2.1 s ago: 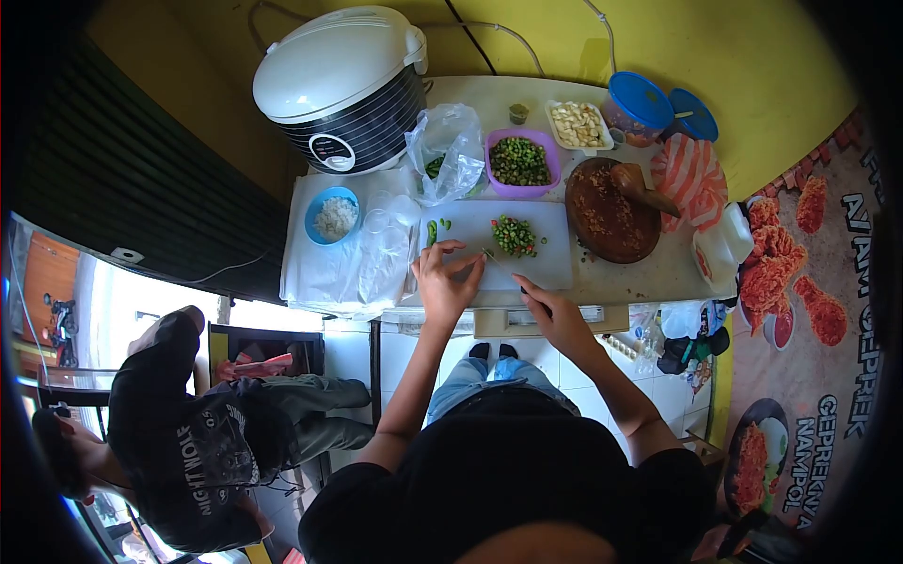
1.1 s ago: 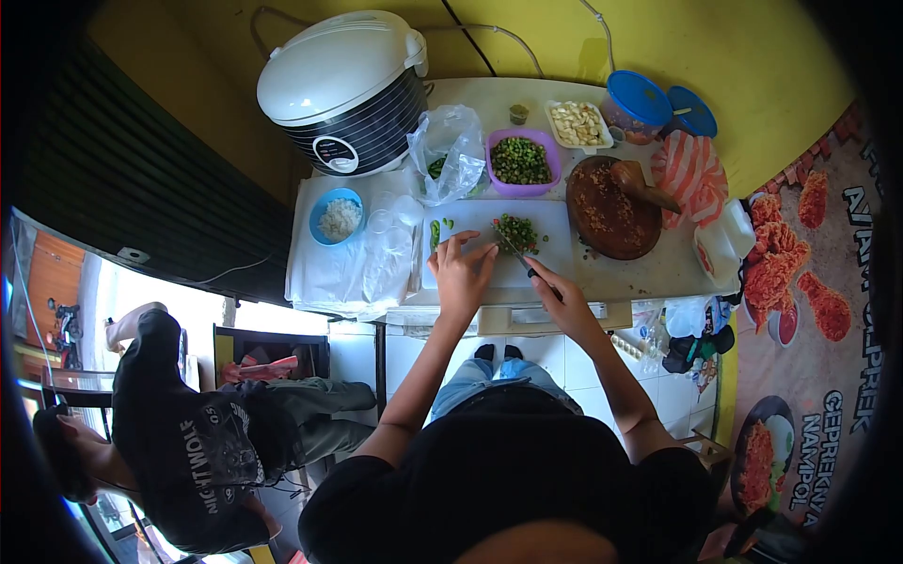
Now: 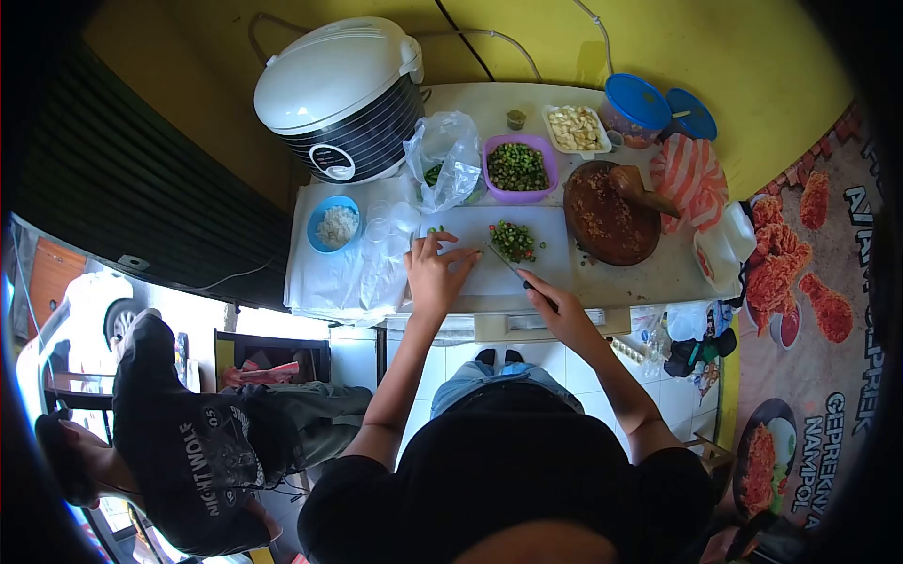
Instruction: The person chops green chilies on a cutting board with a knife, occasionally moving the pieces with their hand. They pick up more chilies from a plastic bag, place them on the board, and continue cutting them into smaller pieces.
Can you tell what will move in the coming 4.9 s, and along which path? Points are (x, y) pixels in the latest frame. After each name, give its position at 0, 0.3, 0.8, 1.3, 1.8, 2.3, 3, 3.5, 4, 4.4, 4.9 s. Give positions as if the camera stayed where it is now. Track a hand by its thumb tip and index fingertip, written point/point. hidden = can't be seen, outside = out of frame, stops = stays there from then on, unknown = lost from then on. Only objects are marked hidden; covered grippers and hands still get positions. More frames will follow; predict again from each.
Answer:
left hand: (474, 258)/(471, 250) (482, 271)/(479, 262) (482, 270)/(477, 265) (482, 270)/(477, 265) (481, 270)/(476, 263) (481, 270)/(475, 264) (481, 269)/(475, 264) (481, 270)/(476, 264) (486, 265)/(480, 259) (450, 258)/(449, 249) (441, 235)/(437, 228)

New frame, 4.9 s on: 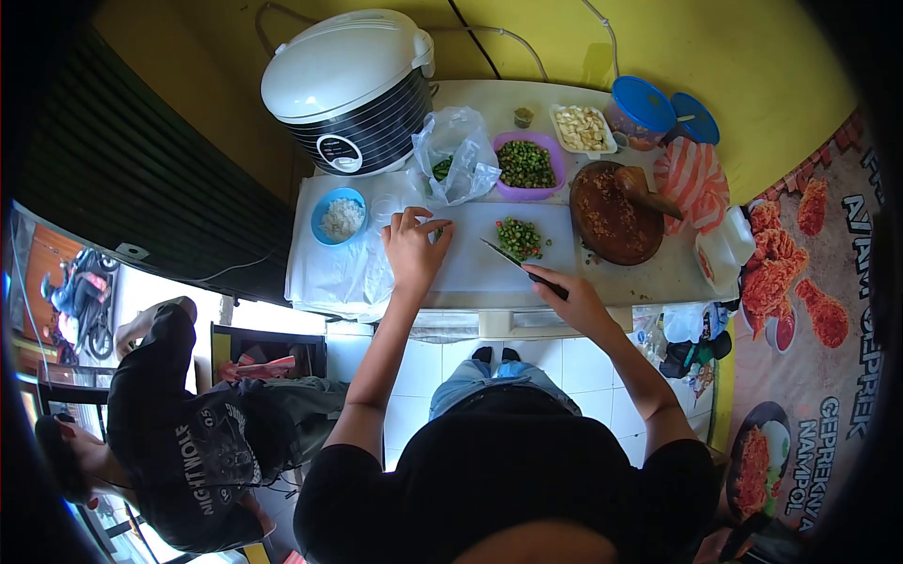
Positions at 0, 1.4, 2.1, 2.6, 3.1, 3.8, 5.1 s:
small green chili: (446, 227) (497, 258) (497, 258) (501, 254) hidden hidden hidden
green chili: (438, 237) (438, 237) (438, 237) (438, 237) (438, 237) (438, 236) (498, 256)
left hand: (448, 230)/(444, 223) (493, 267)/(489, 261) (493, 266)/(488, 261) (494, 262)/(490, 254) (451, 252)/(449, 242) (437, 245)/(434, 234) (495, 267)/(492, 255)

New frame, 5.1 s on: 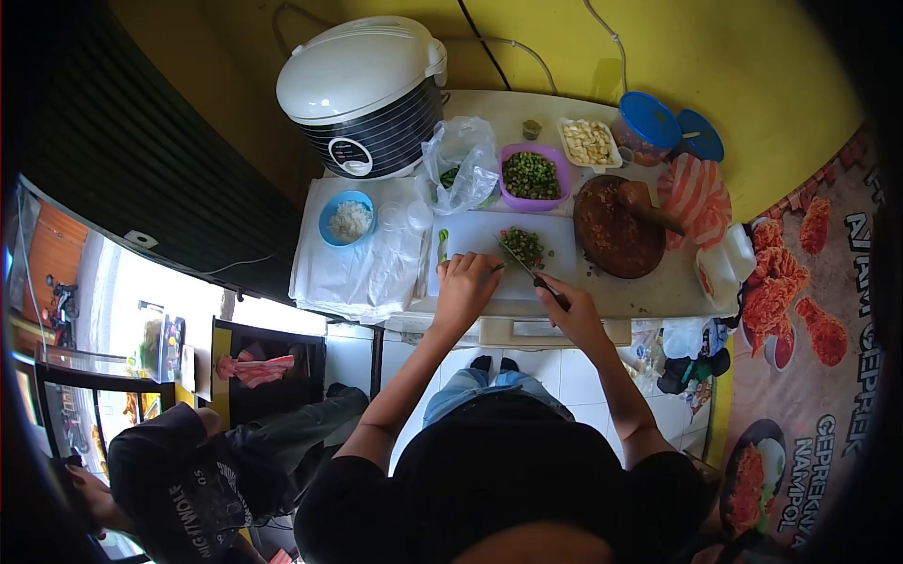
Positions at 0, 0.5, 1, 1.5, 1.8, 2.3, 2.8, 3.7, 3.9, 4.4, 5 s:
black-handled knife: (533, 276) (528, 293) (530, 294) (522, 287) (522, 287) (529, 295) (526, 299) (527, 298) (528, 299) (525, 299) (520, 296)
right hand: (538, 293)/(536, 276) (533, 309)/(531, 288) (535, 311)/(530, 288) (529, 302)/(522, 282) (528, 301)/(521, 281) (534, 310)/(528, 288) (531, 314)/(526, 291) (533, 312)/(528, 291) (532, 313)/(527, 293) (531, 313)/(524, 290) (526, 308)/(520, 286)

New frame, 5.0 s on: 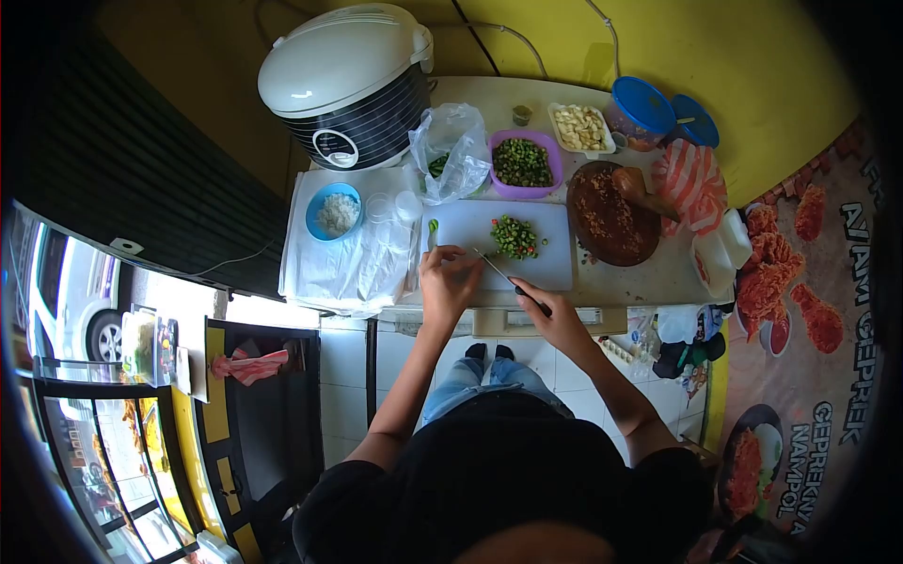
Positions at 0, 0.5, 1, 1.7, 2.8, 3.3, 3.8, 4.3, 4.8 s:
black-handled knife: (514, 286) (521, 288) (519, 283) (514, 263) (513, 284) (522, 285) (521, 286) (517, 278) (526, 285)
green chili: (435, 224) (435, 224) (435, 224) (434, 225) (466, 249) (488, 252) stops
left hand: (478, 266)/(475, 258) (478, 266)/(475, 260) (440, 233)/(436, 239) (431, 235)/(429, 227) (460, 255)/(453, 249) (485, 262)/(479, 254) stops
right hand: (520, 299)/(514, 276) (528, 302)/(521, 281) (528, 295)/(518, 276) (522, 277)/(515, 256) (521, 300)/(513, 277) (528, 299)/(523, 276) (527, 299)/(519, 277) (523, 291)/(516, 270) (531, 300)/(524, 281)

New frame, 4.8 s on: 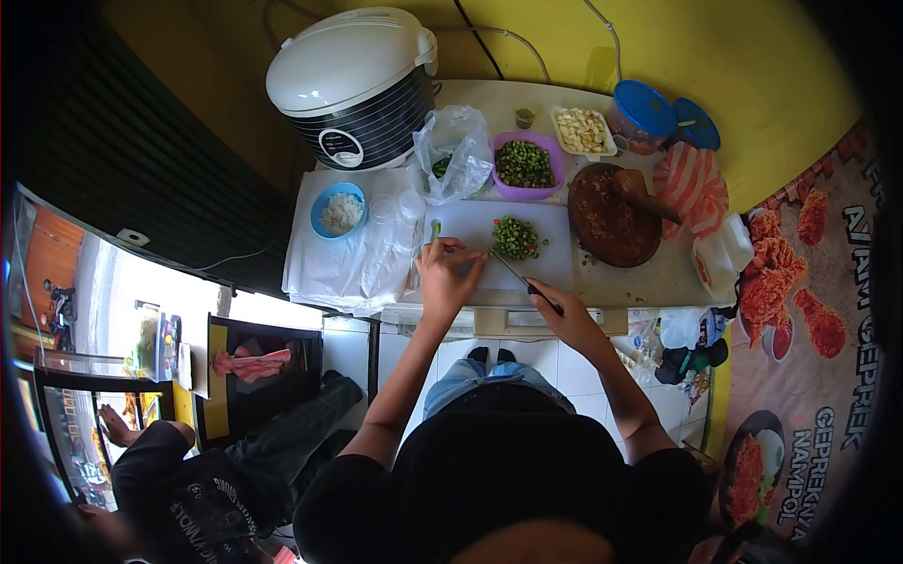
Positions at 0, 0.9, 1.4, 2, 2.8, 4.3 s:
black-handled knife: (526, 285) (529, 271) (518, 274) (517, 268) (532, 258) (518, 271)
green chili: (436, 227) (436, 227) (436, 228) (433, 228) (492, 249) (495, 250)
left hand: (483, 260)/(478, 254) (436, 249)/(437, 240) (435, 232)/(432, 224) (432, 236)/(431, 228) (489, 259)/(488, 247) (491, 257)/(487, 250)
right hand: (531, 299)/(525, 281) (534, 285)/(528, 263) (525, 289)/(518, 269) (521, 282)/(515, 259) (529, 285)/(539, 251) (522, 285)/(518, 265)

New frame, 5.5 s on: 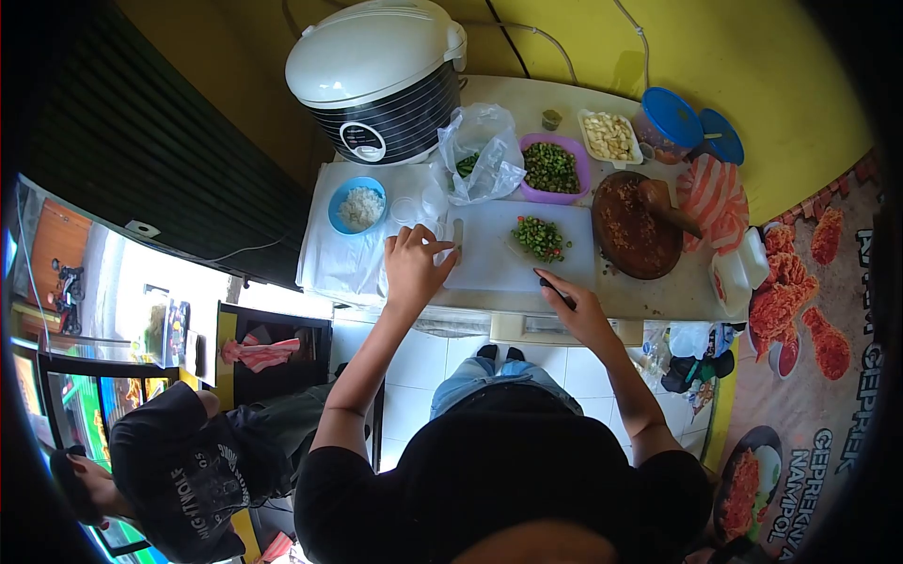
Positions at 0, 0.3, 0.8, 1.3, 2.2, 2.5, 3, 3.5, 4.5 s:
black-handled knife: (539, 279) (540, 282) (551, 287) (549, 291) (555, 292) (562, 284) (563, 278) (574, 275) (583, 266)
left hand: (452, 255)/(450, 245) (454, 251)/(454, 244) (513, 262)/(511, 257) (512, 262)/(508, 256) (511, 260)/(505, 254) (511, 246)/(512, 236) (504, 185)/(505, 153) (488, 182)/(493, 168) (493, 294)/(458, 227)
right hand: (544, 291)/(538, 270) (544, 296)/(539, 275) (555, 303)/(551, 282) (553, 305)/(548, 285) (559, 308)/(556, 283) (566, 304)/(564, 277) (567, 297)/(564, 271) (578, 296)/(579, 270) (574, 299)/(601, 259)

